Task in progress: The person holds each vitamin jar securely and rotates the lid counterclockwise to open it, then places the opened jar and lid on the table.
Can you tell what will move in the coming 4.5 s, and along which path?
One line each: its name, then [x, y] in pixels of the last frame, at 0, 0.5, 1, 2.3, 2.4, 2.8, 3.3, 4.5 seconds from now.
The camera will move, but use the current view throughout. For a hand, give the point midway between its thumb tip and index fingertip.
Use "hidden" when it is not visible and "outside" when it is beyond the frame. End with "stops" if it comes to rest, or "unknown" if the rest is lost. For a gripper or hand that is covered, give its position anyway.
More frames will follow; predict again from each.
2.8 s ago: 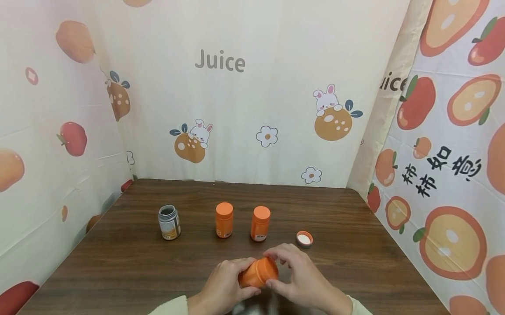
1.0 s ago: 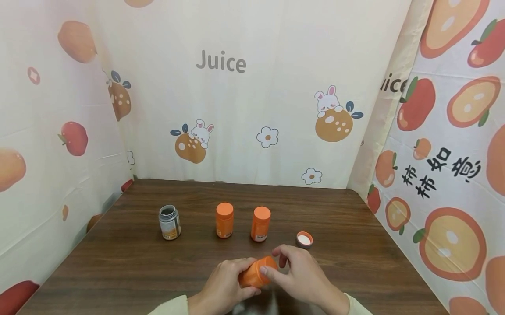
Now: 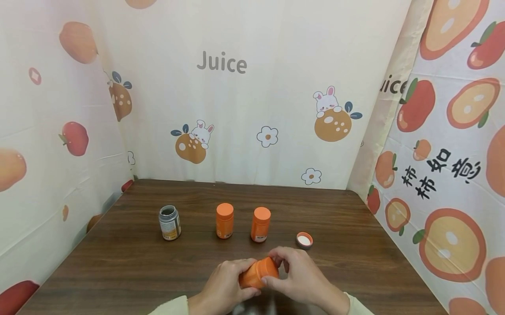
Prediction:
orange jar lid: [268, 270] [269, 271] [269, 270] [279, 268] [281, 267] [283, 265] [291, 260] [311, 243]
left hand: [262, 281] [262, 281] [261, 281] [260, 279] [260, 278] [259, 277] [257, 276] [251, 274]
right hand: [264, 274] [265, 275] [267, 275] [277, 273] [279, 272] [283, 271] [291, 264] [312, 246]

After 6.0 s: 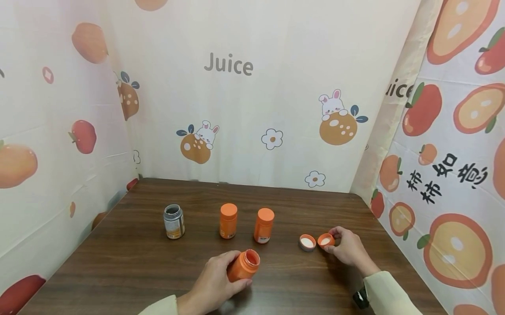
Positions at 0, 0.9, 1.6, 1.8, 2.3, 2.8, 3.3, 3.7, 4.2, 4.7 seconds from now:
orange vitamin jar: [244, 266] [243, 265] [225, 250] [221, 247] [212, 239] [206, 231] [204, 225] [202, 220] stops
left hand: [249, 271] [248, 272] [230, 255] [225, 250] [215, 240] [207, 232] [205, 226] [203, 222] [200, 221] [198, 220]
right hand: [328, 244] [332, 249] [329, 245] [325, 247] [312, 254] [300, 262] [288, 277] [283, 287] stops

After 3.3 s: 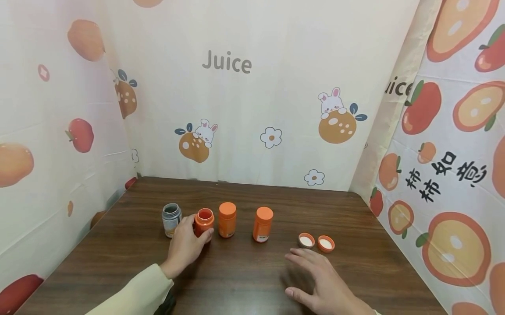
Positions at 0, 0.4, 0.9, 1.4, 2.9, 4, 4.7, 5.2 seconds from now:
left hand: [204, 225] [201, 221] [198, 219] [197, 219] [224, 213] [227, 219] stops
right hand: [286, 276] [282, 286] [282, 287] [284, 288] [286, 286] [283, 290] [276, 290] [274, 283]

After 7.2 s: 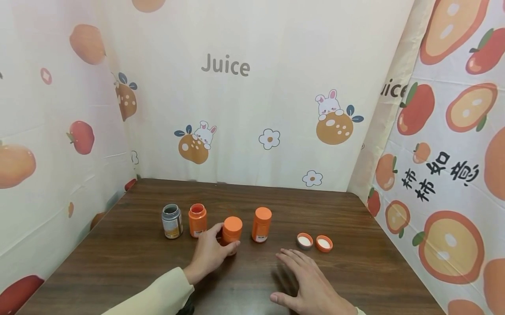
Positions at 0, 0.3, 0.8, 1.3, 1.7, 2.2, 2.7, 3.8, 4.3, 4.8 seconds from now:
orange vitamin jar with lid: [231, 232] [234, 235] [237, 243] [241, 252] [245, 258] [251, 262] [255, 267] [257, 272] stops
left hand: [234, 235] [236, 239] [240, 247] [244, 258] [249, 264] [253, 269] [257, 274] [259, 282] stops
right hand: [274, 277] [273, 277] [272, 272] [271, 269] [271, 270] [268, 267] [264, 265] [259, 270] stops

